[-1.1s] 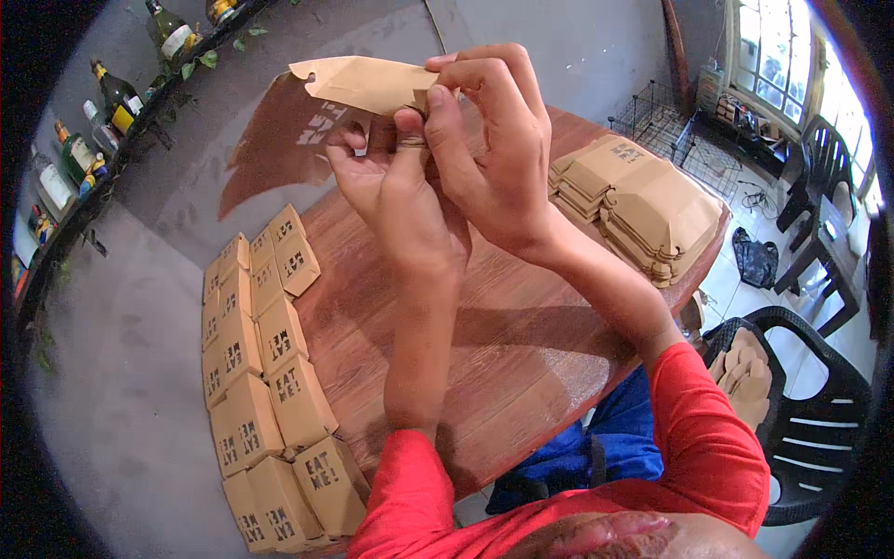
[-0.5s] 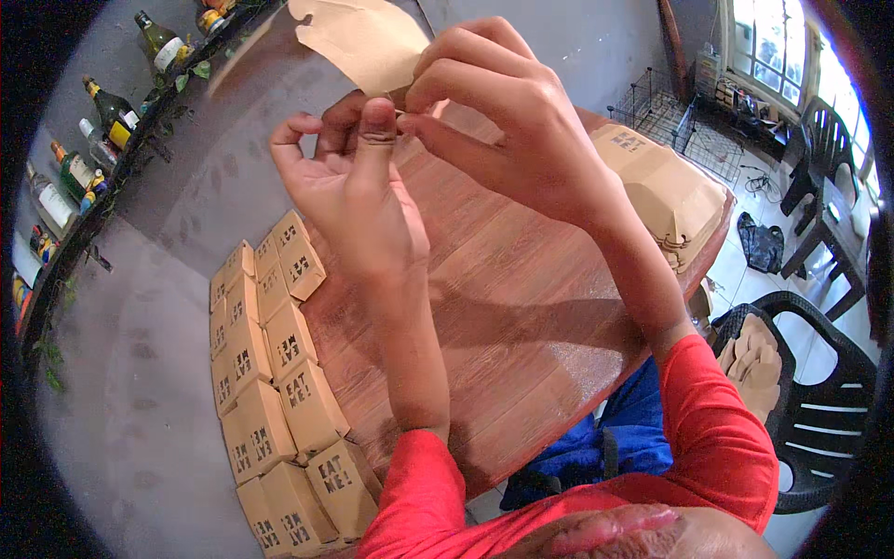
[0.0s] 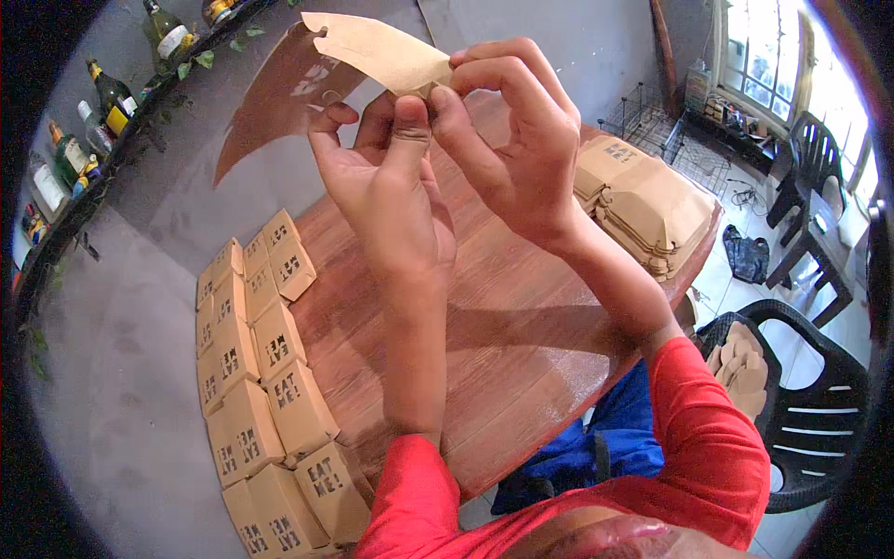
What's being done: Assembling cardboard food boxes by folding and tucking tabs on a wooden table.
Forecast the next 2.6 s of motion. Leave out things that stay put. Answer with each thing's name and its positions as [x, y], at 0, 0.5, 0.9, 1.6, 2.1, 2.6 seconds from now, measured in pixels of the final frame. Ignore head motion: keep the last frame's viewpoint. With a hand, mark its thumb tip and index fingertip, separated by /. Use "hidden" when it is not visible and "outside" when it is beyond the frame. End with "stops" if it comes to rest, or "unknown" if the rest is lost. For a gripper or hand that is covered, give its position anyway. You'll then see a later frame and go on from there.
brown cardboard food box blank: [349, 77] [327, 106] [423, 98] [436, 62] [385, 105] [401, 98]
left hand: [416, 101]/[353, 104] [401, 110]/[342, 81] [402, 96]/[359, 61] [434, 124]/[427, 76] [427, 113]/[402, 75] [428, 108]/[368, 63]
right hand: [432, 103]/[456, 91] [437, 96]/[444, 77] [444, 88]/[453, 74] [450, 82]/[460, 12] [474, 68]/[462, 44] [473, 101]/[453, 90]

